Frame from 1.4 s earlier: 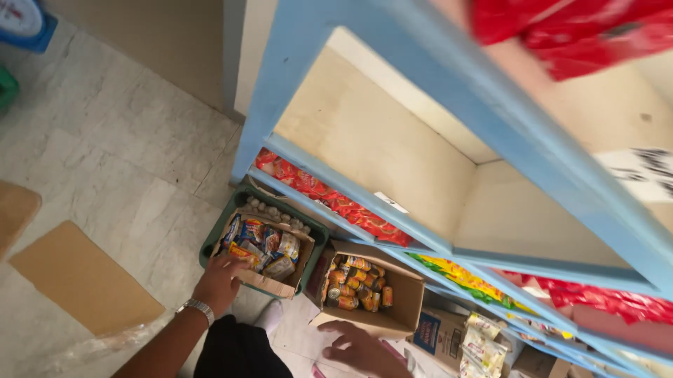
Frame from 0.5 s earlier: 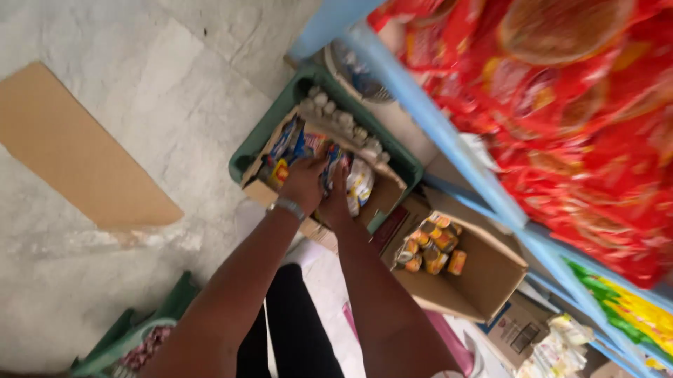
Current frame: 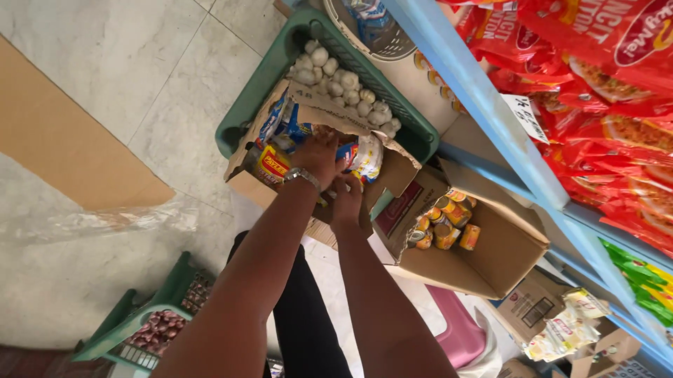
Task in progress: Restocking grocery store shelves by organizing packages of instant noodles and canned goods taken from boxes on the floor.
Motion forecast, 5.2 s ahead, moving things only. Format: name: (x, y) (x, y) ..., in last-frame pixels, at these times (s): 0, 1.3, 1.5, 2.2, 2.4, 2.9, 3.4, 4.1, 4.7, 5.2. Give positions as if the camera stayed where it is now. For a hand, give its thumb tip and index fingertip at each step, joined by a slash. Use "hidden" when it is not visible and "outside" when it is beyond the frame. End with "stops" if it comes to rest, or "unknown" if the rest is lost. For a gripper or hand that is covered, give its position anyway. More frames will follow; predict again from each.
blue instant noodle packet: (343, 160) (342, 363) outside outside outside outside hidden outside outside outside
left hand: (341, 163)/(331, 142) (302, 336)/(295, 319) outside outside outside outside unknown
right hand: (336, 177)/(338, 175) outside/(376, 360) outside outside outside outside outside outside outside unknown

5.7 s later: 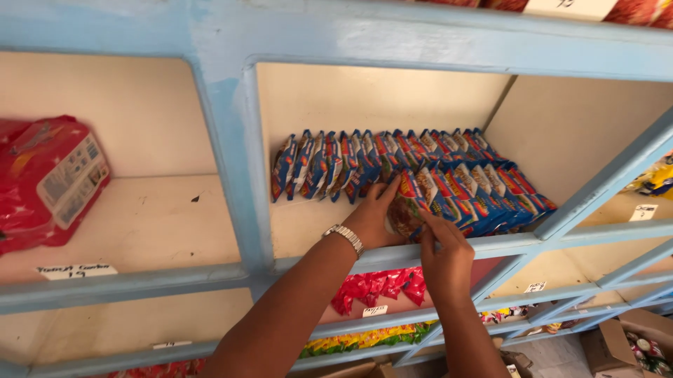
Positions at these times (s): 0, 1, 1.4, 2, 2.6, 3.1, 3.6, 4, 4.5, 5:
blue instant noodle packet: (406, 208) (379, 217) stops
left hand: (407, 244)/(396, 174) outside outside outside outside outside outside outside outside outside
right hand: (426, 226)/(423, 209) outside/(335, 364) outside outside outside outside outside outside outside outside

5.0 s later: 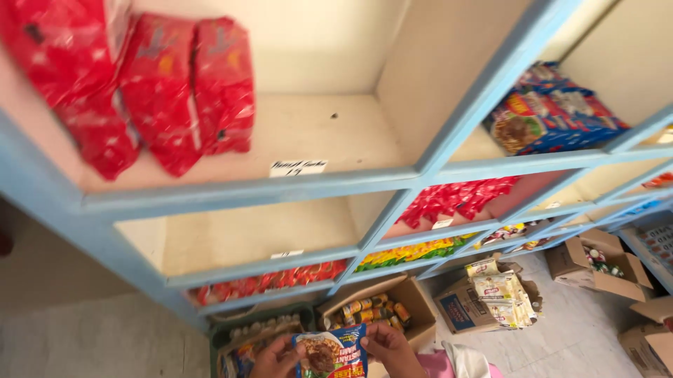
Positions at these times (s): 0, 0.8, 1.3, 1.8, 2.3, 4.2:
blue instant noodle packet: (331, 355) (570, 185) (537, 132) (559, 120) (548, 120) hidden
left hand: (299, 345)/(304, 340) (491, 183)/(491, 180) (474, 137)/(457, 117) (509, 161)/(490, 113) (503, 159)/(487, 113) outside
right hand: (365, 341)/(364, 338) (528, 223)/(527, 214) (519, 157)/(522, 153) (523, 155)/(533, 148) (522, 154)/(524, 152) (494, 211)/(515, 205)

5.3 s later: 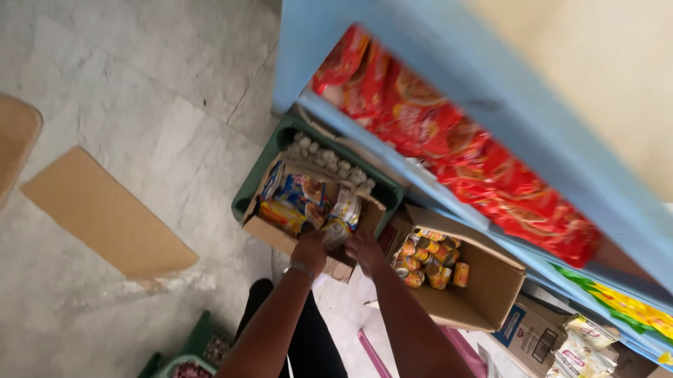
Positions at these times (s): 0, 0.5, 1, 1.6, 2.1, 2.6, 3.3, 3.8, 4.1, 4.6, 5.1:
blue instant noodle packet: (346, 208) (340, 197) (350, 255) (409, 321) outside outside outside outside outside outside outside
left hand: (321, 245)/(324, 233) (326, 233)/(320, 209) (330, 271)/(348, 233) (396, 316)/(388, 289) (461, 345)/(459, 331) (543, 366)/(543, 355) outside outside outside outside outside
right hand: (349, 236)/(354, 224) (346, 202)/(347, 206) (355, 259)/(352, 261) (435, 317)/(425, 299) outside outside outside outside outside outside outside

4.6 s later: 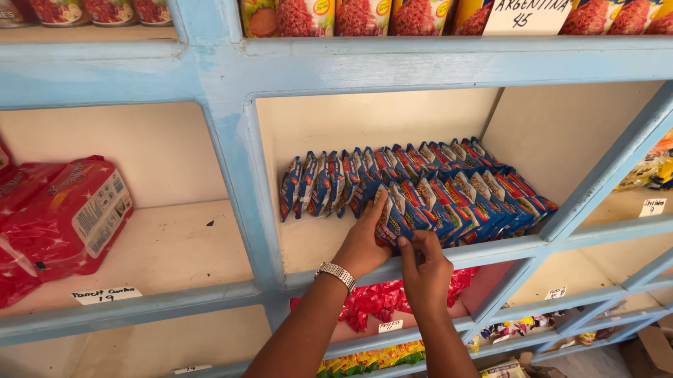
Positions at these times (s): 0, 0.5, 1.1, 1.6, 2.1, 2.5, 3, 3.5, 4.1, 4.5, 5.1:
blue instant noodle packet: (390, 219) (392, 220) (380, 223) (421, 288) stops
left hand: (392, 248)/(383, 188) (395, 246)/(376, 186) (359, 250)/(356, 207) outside outside outside outside outside outside outside outside
right hand: (402, 240)/(410, 238) (403, 245)/(420, 237) (419, 244)/(424, 243) (406, 284)/(415, 280) outside outside outside outside outside outside outside

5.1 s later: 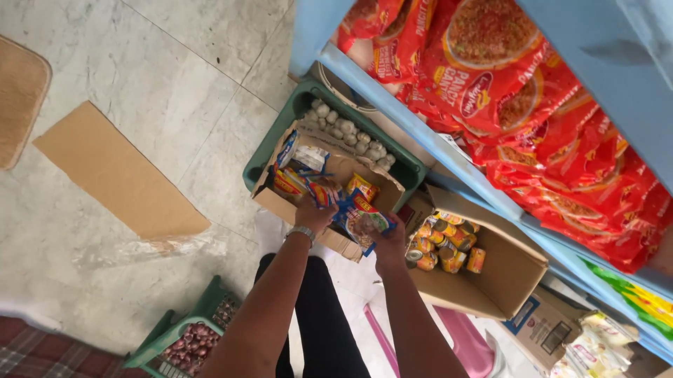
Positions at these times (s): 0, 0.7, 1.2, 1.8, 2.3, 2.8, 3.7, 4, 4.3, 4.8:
blue instant noodle packets: (357, 217) (351, 365) outside outside outside outside outside outside outside outside
left hand: (335, 207)/(319, 197) (315, 346)/(318, 337) unknown
right hand: (370, 231)/(388, 214) (374, 349)/(371, 337) unknown

